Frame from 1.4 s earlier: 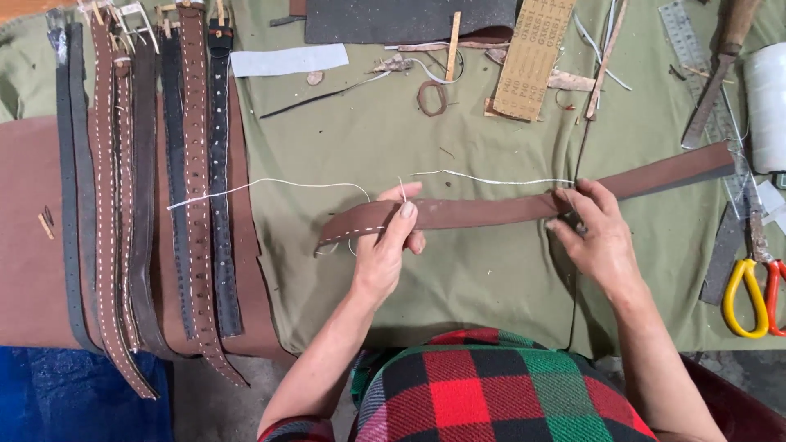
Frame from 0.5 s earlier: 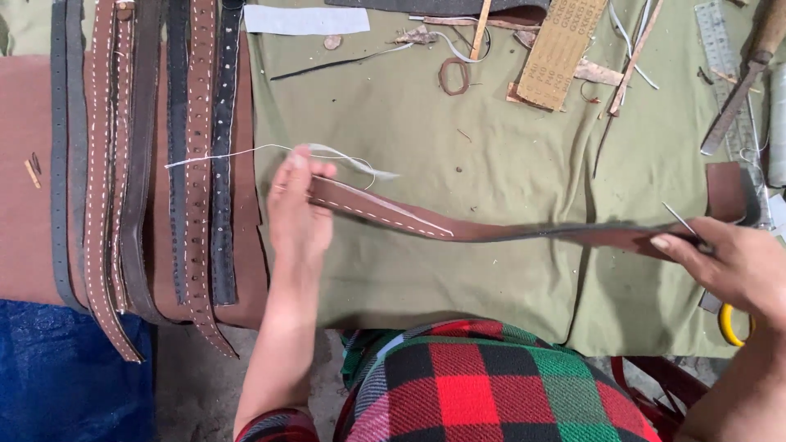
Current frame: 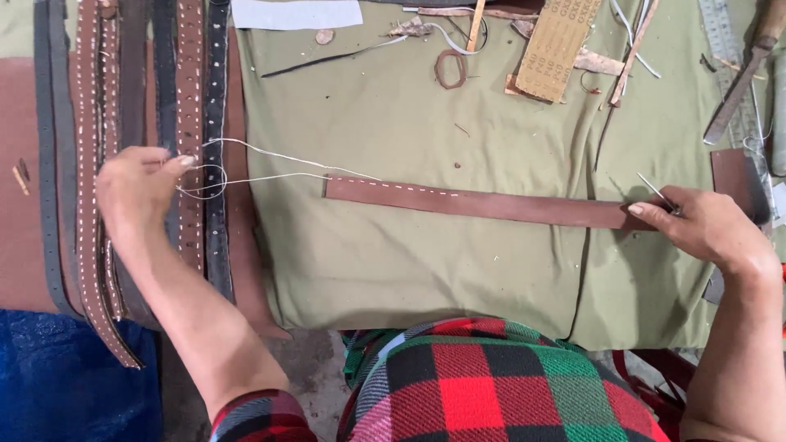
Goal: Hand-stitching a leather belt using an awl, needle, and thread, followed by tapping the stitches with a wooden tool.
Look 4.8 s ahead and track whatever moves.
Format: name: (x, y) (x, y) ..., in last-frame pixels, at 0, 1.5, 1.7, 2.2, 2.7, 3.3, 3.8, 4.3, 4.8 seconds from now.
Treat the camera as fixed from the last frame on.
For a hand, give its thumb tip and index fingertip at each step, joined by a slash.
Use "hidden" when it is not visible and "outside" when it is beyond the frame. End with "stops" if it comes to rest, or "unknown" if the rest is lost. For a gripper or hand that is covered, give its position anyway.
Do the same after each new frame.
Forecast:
partly stitched brown leather strap: (559, 211) (575, 197) stops
awl with pale wooden handle: (673, 206) (759, 159) (693, 188) (527, 260) (554, 217) (554, 188) (551, 187) (545, 182) (505, 177)
left hand: (190, 157)/(172, 154) (410, 203)/(408, 182) (493, 249)/(483, 211) (495, 236)/(495, 226) (483, 223)/(476, 208) (477, 227)/(479, 200) (477, 227)/(478, 200) (476, 227)/(476, 200) (492, 195)/(485, 149)
right hand: (633, 207)/(660, 227) (728, 164)/(728, 157) (535, 249)/(535, 230) (537, 281)/(520, 234) (584, 217)/(580, 200) (578, 182)/(575, 177) (573, 179)/(571, 175) (549, 180)/(561, 168) (482, 190)/(496, 164)

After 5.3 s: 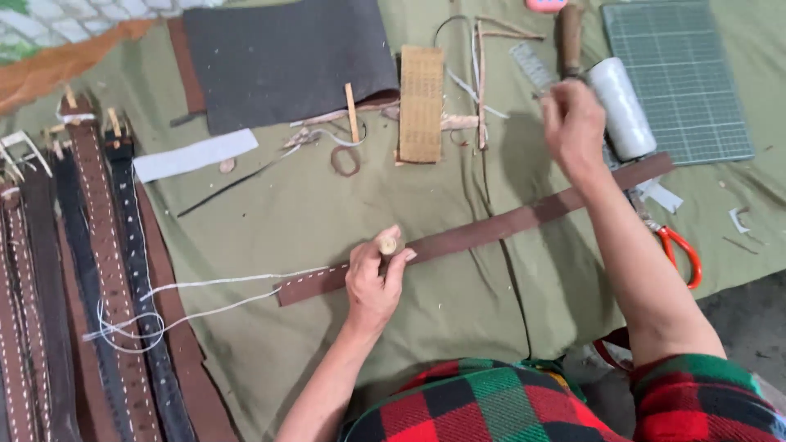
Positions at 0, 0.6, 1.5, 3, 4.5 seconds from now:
awl with pale wooden handle: (387, 248) (393, 241) (417, 246) (382, 247) (372, 245)
chisel with thick brown wooden handle: (571, 74) (568, 53) (519, 239) (493, 168) (493, 168)
left hand: (409, 251)/(392, 236) (414, 246)/(398, 230) (421, 255)/(408, 262) (410, 253)/(389, 237) (390, 252)/(383, 244)
right hand: (545, 104)/(549, 92) (565, 68)/(574, 43) (485, 264)/(475, 223) (463, 211)/(460, 192) (421, 254)/(426, 238)

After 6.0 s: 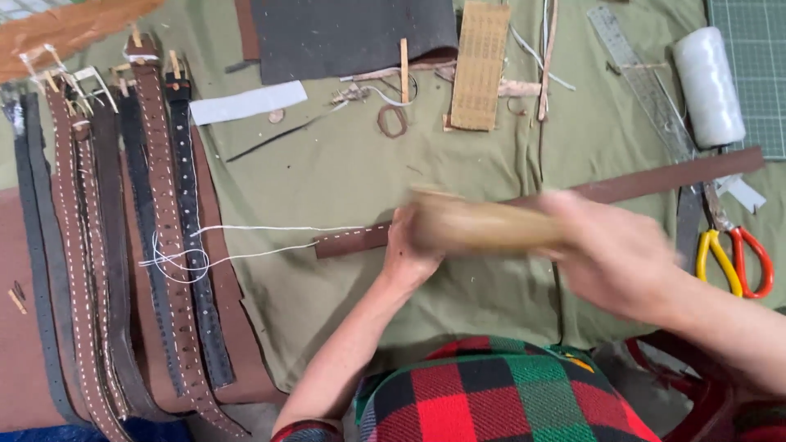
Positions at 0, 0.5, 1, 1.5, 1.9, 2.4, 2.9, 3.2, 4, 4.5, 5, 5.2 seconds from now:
awl with pale wooden handle: hidden (437, 202) (417, 204) (414, 203) (425, 206) (431, 211) (434, 215) (435, 214) (453, 213) (463, 212) (453, 205) (449, 203)
chisel with thick brown wooden handle: (553, 231) (547, 132) (553, 131) (553, 131) (553, 131) (553, 131) (553, 131) (553, 131) (553, 131) (562, 142) (596, 230) (541, 217)
left hand: (447, 228)/(438, 226) (446, 218)/(446, 191) (434, 210)/(412, 191) (427, 209)/(406, 186) (439, 214)/(421, 189) (445, 221)/(430, 196) (448, 222)/(436, 199) (449, 222)/(438, 198) (468, 223)/(459, 196) (473, 220)/(472, 193) (474, 229)/(479, 208) (458, 229)/(462, 218)
right hand: (535, 248)/(533, 197) (546, 149)/(548, 123) (455, 262)/(460, 224) (457, 260)/(461, 224) (458, 258)/(461, 224) (458, 258)/(461, 224) (457, 258)/(462, 224) (458, 257)/(462, 224) (493, 216)/(495, 193) (559, 157)/(570, 119) (579, 242)/(587, 198) (551, 233)/(548, 197)

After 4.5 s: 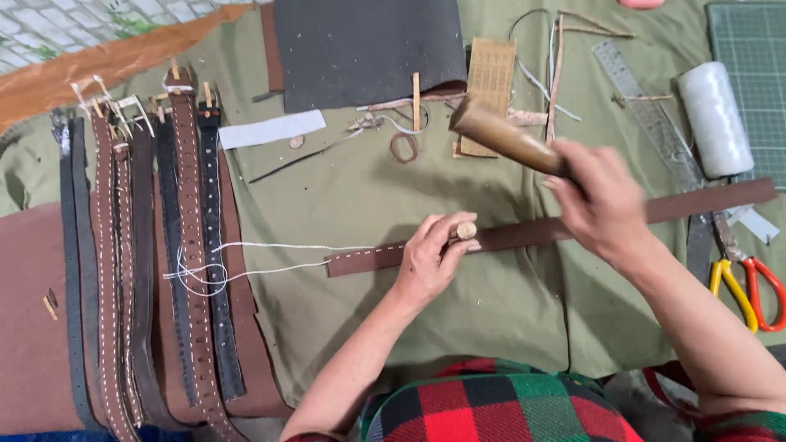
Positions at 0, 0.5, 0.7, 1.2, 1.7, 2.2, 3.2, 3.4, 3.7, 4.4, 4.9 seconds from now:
awl with pale wooden handle: (463, 232) (453, 225) (449, 223) (440, 216) (432, 226) (394, 214) (439, 229) (443, 231) (448, 229) (447, 230) (443, 232)
chisel with thick brown wooden handle: (559, 166) (589, 251) (535, 238) (557, 179) (562, 167) stops
left hand: (473, 239)/(471, 214) (473, 249)/(479, 228) (459, 248)/(463, 238) (455, 230)/(450, 202) (461, 234)/(433, 215) (413, 213)/(387, 199) (460, 235)/(442, 215) (465, 235)/(450, 215) (467, 234)/(452, 213) (462, 238)/(451, 218) (460, 237)/(446, 216)
right hand: (556, 180)/(566, 144) (574, 263)/(579, 221) (546, 253)/(540, 219) (554, 189)/(559, 162) (458, 279)/(465, 242) (457, 278)/(464, 242) (459, 278)/(465, 242) (460, 278)/(466, 241) (471, 275)/(476, 246) outside outside

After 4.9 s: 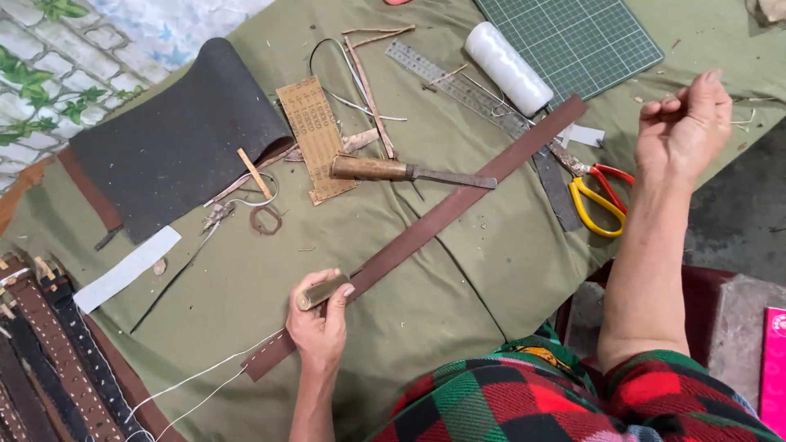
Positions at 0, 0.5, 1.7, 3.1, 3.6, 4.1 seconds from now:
awl with pale wooden handle: (328, 290) (330, 287) hidden (415, 285) (434, 269) (425, 297)
chisel with thick brown wooden handle: (410, 172) (410, 172) (404, 265) (402, 186) stops
left hand: (347, 285)/(324, 274) (348, 284)/(324, 272) (361, 282)/(357, 259) (366, 276)/(354, 262) (364, 276)/(359, 271) (354, 313)/(345, 299)
right hand: (713, 69)/(705, 87) (685, 72)/(679, 93) (408, 286)/(379, 265) (424, 278)/(414, 294) (447, 281)/(433, 272) (432, 316)/(426, 282)

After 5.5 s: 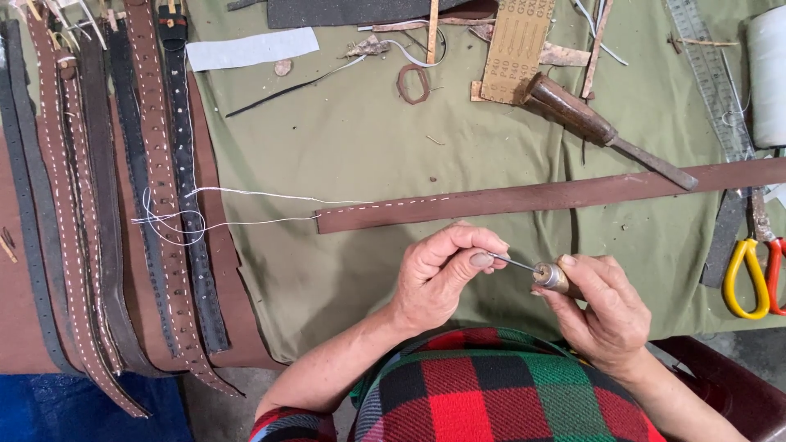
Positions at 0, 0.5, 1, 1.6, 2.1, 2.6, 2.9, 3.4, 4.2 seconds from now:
awl with pale wooden handle: (548, 275) (536, 263) (542, 268) (530, 284) (531, 287) (534, 247) (516, 251) (503, 246) (497, 243)
left hand: (488, 254)/(500, 249) (478, 223)/(489, 213) (502, 253)/(507, 238) (507, 253)/(514, 241) (509, 251)/(509, 237) (439, 199)/(434, 188) (446, 210)/(439, 192) (449, 212)/(446, 195) (453, 209)/(455, 197)
right hand: (540, 286)/(566, 262) (553, 284)/(540, 253) (539, 287)/(557, 254) (552, 283)/(513, 283) (549, 272)/(513, 294) (547, 258)/(533, 249) (527, 258)/(515, 253) (507, 253)/(500, 253) (501, 255)/(499, 248)

